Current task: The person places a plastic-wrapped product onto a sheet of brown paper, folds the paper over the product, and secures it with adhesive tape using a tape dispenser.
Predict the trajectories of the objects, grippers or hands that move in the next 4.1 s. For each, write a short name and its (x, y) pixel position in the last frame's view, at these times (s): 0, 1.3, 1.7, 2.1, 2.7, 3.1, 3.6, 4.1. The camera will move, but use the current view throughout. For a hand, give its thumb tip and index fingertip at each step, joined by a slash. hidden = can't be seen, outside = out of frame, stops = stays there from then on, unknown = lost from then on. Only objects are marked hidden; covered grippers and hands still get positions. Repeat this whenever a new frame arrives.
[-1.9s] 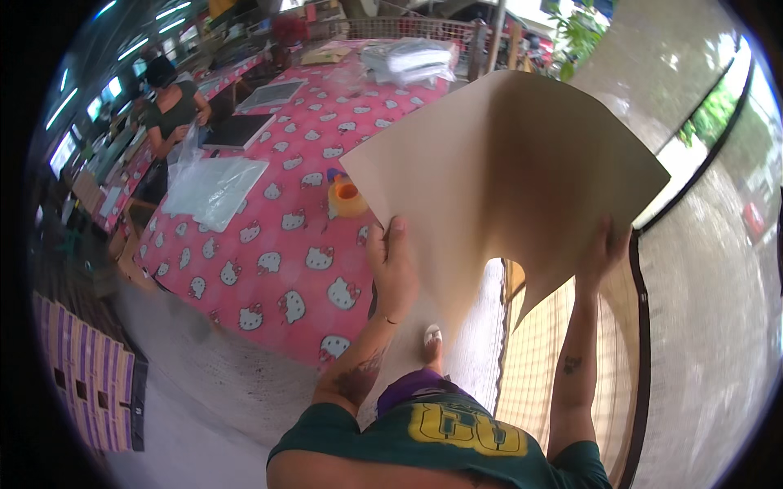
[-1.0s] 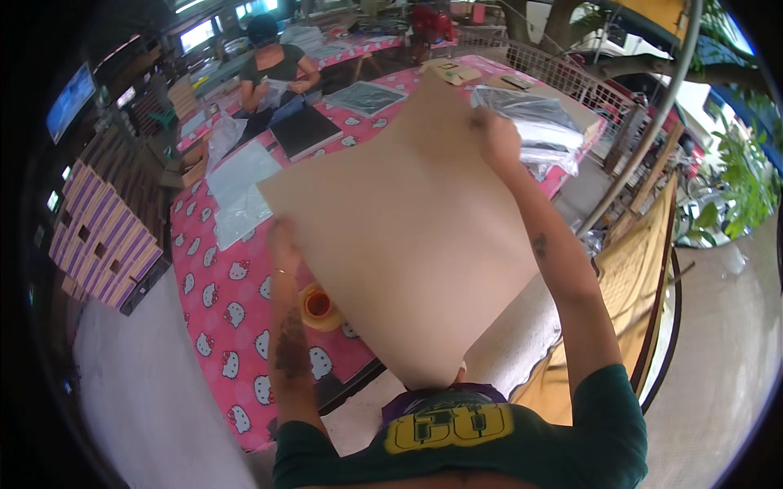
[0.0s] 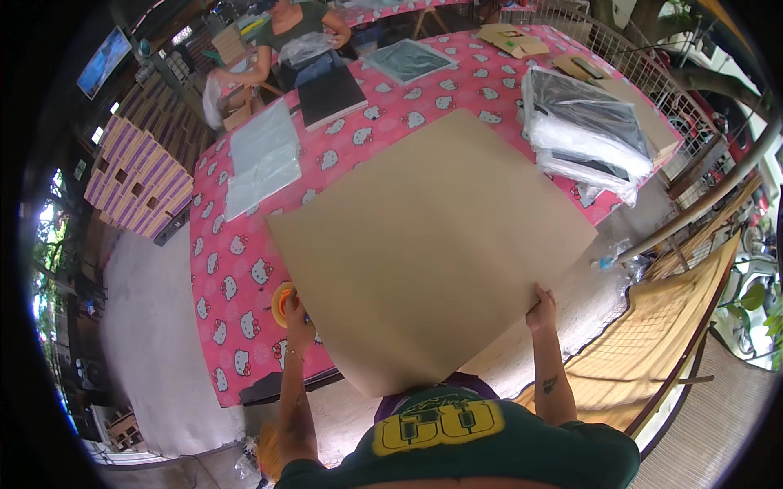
large brown paper sheet: (428, 244) (424, 238) (438, 296) stops
stack of plastic-wrapped black boards: (585, 116) (585, 116) (585, 116) (596, 122) (579, 127) (579, 131) (581, 116) (496, 152)
orange and blue tape dispenser: (288, 306) (247, 300) stops
left hand: (312, 309)/(307, 291) (316, 316)/(304, 307) (419, 198)/(407, 177) (562, 112)/(556, 102) (536, 100)/(522, 94) (538, 91)/(527, 101) (537, 88)/(529, 95) (421, 191)/(402, 167)
right hand: (537, 285)/(538, 277) (511, 295)/(513, 293) (643, 179)/(650, 176) (648, 151)/(654, 149) (641, 125)/(634, 133) (641, 122)/(629, 133) (636, 101)/(629, 110) (592, 151)/(584, 120)

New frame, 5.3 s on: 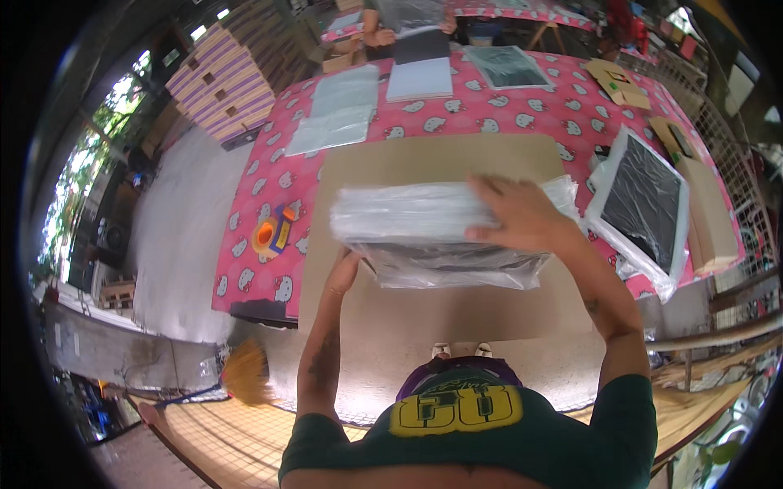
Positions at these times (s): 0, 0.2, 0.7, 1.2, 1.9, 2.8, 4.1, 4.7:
stack of plastic-wrapped black boards: (450, 230) (450, 229) (455, 234) (450, 233) (461, 232) (475, 202) (482, 203) (470, 202)
left hand: (364, 248)/(360, 228) (327, 215)/(326, 186) (418, 175)/(413, 142) (415, 131)/(396, 69) (460, 252)/(447, 203) (433, 256)/(427, 237) (436, 252)/(425, 230) (430, 247)/(419, 224)
right hand: (470, 235)/(475, 179) (480, 243)/(478, 184) (477, 243)/(478, 189) (480, 245)/(481, 189) (559, 249)/(580, 200) (423, 237)/(436, 160) (614, 239)/(631, 172) (612, 244)/(612, 230)

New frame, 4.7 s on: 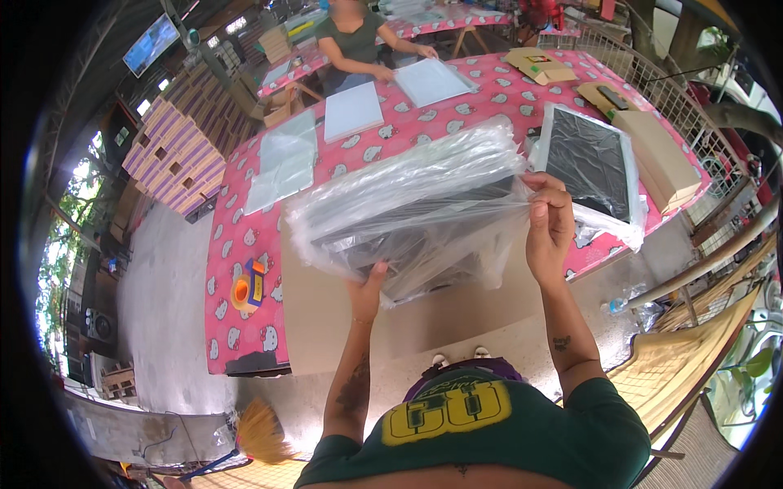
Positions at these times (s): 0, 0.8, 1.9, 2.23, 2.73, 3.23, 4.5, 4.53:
left hand: (382, 264)/(369, 247) (370, 269)/(368, 259) (366, 270)/(366, 268) (352, 287)/(332, 282) (324, 254)/(319, 248) (319, 264)/(312, 256) (483, 287)/(478, 269) (479, 290)/(474, 273)
right hand: (535, 207)/(533, 194) (515, 241)/(524, 215) (513, 226)/(523, 193) (479, 203)/(481, 175) (483, 205)/(486, 173) (487, 207)/(482, 180) (481, 206)/(480, 178) (480, 206)/(479, 177)

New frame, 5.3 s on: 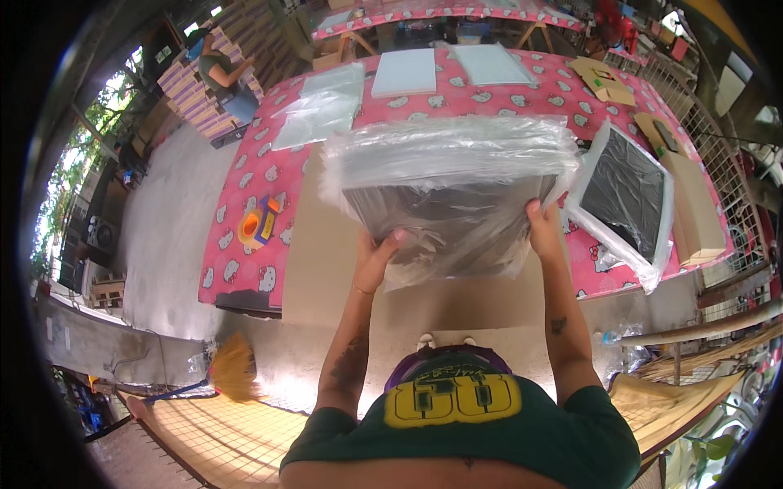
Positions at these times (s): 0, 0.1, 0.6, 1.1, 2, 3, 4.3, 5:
large brown paper sheet: (428, 300) (428, 300) (428, 300) (428, 300) (428, 300) (428, 300) (428, 300) (367, 215)
stack of plastic-wrapped black boards: (450, 198) (451, 198) (452, 200) (444, 187) (416, 213) stops
left hand: (404, 232)/(393, 210) (403, 232)/(395, 210) (404, 239)/(390, 218) (402, 225)/(389, 216) (375, 209)/(368, 235) (350, 226)/(348, 230) (319, 260)/(307, 252) (289, 260)/(285, 262)
right hand: (529, 201)/(530, 178) (526, 205)/(531, 178) (512, 234)/(518, 212) (506, 217)/(510, 210) (465, 205)/(465, 226) (491, 213)/(489, 219) (533, 241)/(547, 233) (542, 213)/(532, 205)

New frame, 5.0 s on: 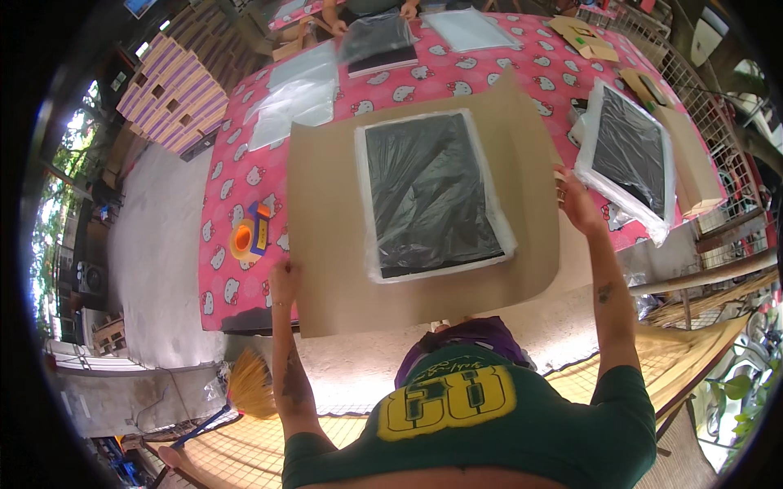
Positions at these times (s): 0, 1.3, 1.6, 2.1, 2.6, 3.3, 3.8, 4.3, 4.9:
large brown paper sheet: (426, 214) (433, 200) (424, 200) (435, 206) (439, 209) (440, 209) (442, 199) (435, 209) (427, 217)
left hand: (296, 264)/(291, 266) (371, 185)/(379, 188) (375, 167)/(381, 169) (399, 173)/(392, 165) (440, 205)/(428, 176) (443, 195)/(432, 196) (444, 202)/(438, 206) (460, 223)/(443, 201) (255, 236)/(235, 227)
right hand: (561, 180)/(547, 172) (489, 176)/(484, 173) (485, 200)/(490, 192) (476, 227)/(497, 218) (455, 221)/(461, 196) (448, 231)/(452, 190) (444, 237)/(450, 194) (461, 210)/(458, 198) (473, 209)/(468, 200)

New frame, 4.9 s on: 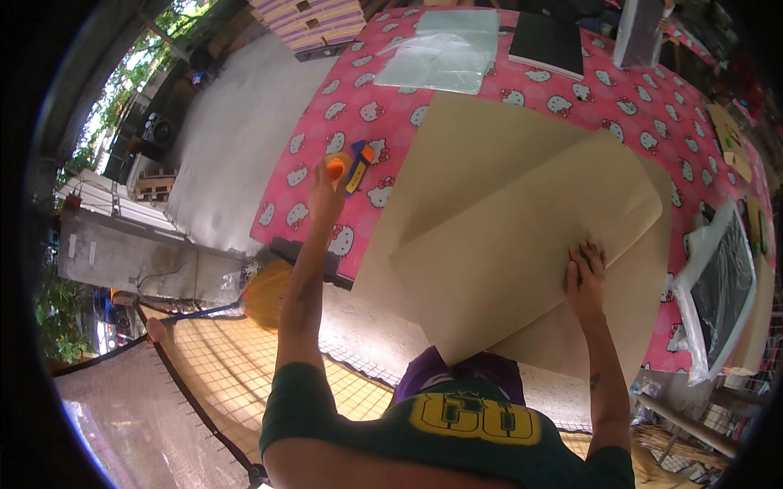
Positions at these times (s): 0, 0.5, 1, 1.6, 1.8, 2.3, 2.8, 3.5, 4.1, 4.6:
large brown paper sheet: (526, 244) (546, 241) (543, 239) (543, 239) (543, 239) (552, 240) (548, 239) (540, 242) (542, 234) (536, 249)
orange and blue tape dispenser: (347, 167) (546, 168) (572, 249) (580, 257) (590, 246) (584, 245) (489, 316) (372, 281) (535, 283) (639, 185)
left hand: (342, 179)/(323, 161) (529, 180)/(540, 150) (564, 250)/(575, 230) (577, 260)/(582, 231) (604, 247)/(599, 224) (620, 235)/(605, 228) (508, 318)/(504, 291) (386, 281)/(374, 259) (520, 294)/(527, 262) (633, 186)/(640, 165)
right hand: (573, 263)/(573, 252) (575, 266)/(574, 253) (586, 246)/(580, 239) (586, 227)/(582, 234) (603, 217)/(602, 215) (614, 219)/(607, 207) (594, 235)/(604, 208) (536, 267)/(556, 230) (525, 306)/(563, 298) (515, 304)/(559, 296)

